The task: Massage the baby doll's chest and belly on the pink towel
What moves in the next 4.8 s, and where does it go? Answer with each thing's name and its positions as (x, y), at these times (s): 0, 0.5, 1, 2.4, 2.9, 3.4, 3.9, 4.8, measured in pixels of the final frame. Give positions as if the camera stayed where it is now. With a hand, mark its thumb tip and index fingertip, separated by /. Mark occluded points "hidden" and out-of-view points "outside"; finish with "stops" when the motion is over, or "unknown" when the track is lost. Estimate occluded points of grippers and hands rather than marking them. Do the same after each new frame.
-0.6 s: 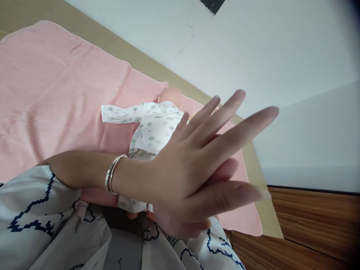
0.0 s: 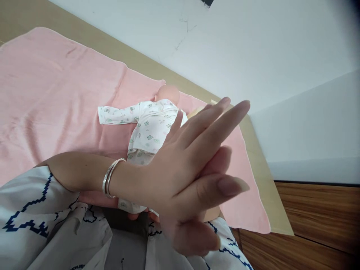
baby doll in white patterned pajamas: (152, 137) (152, 137) (152, 137) (157, 142) stops
left hand: (243, 199)/(253, 134) (237, 197)/(270, 140) (193, 85)/(202, 76) (161, 100)/(164, 104) (163, 104)/(166, 108) (162, 106)/(166, 109) (161, 108)/(166, 109) (164, 113)/(164, 108)

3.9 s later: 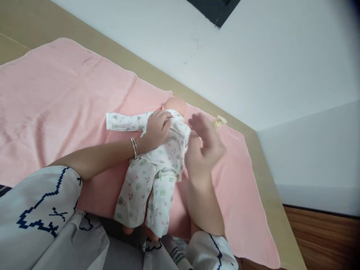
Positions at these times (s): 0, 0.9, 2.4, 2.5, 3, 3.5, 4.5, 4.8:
left hand: (168, 119)/(173, 120) (170, 123)/(171, 118) (169, 125)/(166, 119) (170, 127)/(167, 119) (166, 121)/(162, 124) (167, 126)/(165, 128) (167, 124)/(165, 124) (169, 127)/(171, 117)

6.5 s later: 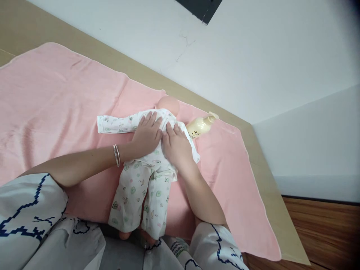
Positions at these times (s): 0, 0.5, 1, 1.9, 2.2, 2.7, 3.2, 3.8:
baby doll in white patterned pajamas: (154, 152) (153, 152) (153, 151) (151, 151) (144, 154) (153, 154) (153, 153) (153, 150)
left hand: (158, 130)/(161, 119) (158, 129)/(159, 117) (156, 125)/(159, 115) (154, 122)/(159, 116) (111, 127)/(124, 112) outside unknown

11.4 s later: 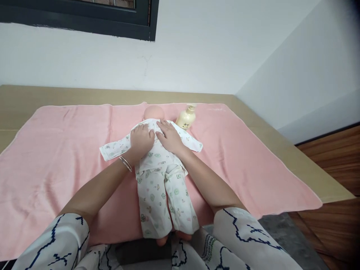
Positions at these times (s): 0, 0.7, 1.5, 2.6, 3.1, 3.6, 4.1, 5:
left hand: (151, 130)/(148, 128) (151, 133)/(150, 131) (153, 137)/(149, 129) (151, 134)/(150, 128) (151, 134)/(151, 126) (155, 137)/(155, 129) (155, 137)/(151, 126) (153, 135)/(151, 126)
right hand: (157, 132)/(156, 122) (157, 136)/(157, 128) (158, 134)/(158, 125) (158, 139)/(156, 130) (158, 135)/(156, 125) (159, 133)/(157, 124) (160, 134)/(158, 126) (160, 137)/(158, 130)

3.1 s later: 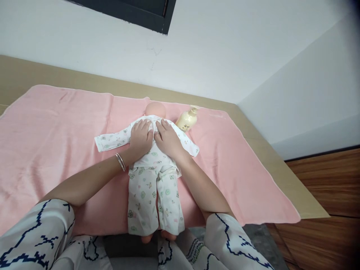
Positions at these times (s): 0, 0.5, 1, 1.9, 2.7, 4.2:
left hand: (150, 130)/(151, 122) (154, 134)/(155, 126) (154, 134)/(151, 121) (152, 131)/(151, 122) (149, 133)/(150, 122) (173, 91)/(183, 98)
right hand: (157, 132)/(156, 121) (158, 130)/(157, 121) (159, 131)/(158, 123) (158, 135)/(157, 127) (158, 130)/(157, 117) (188, 119)/(188, 104)

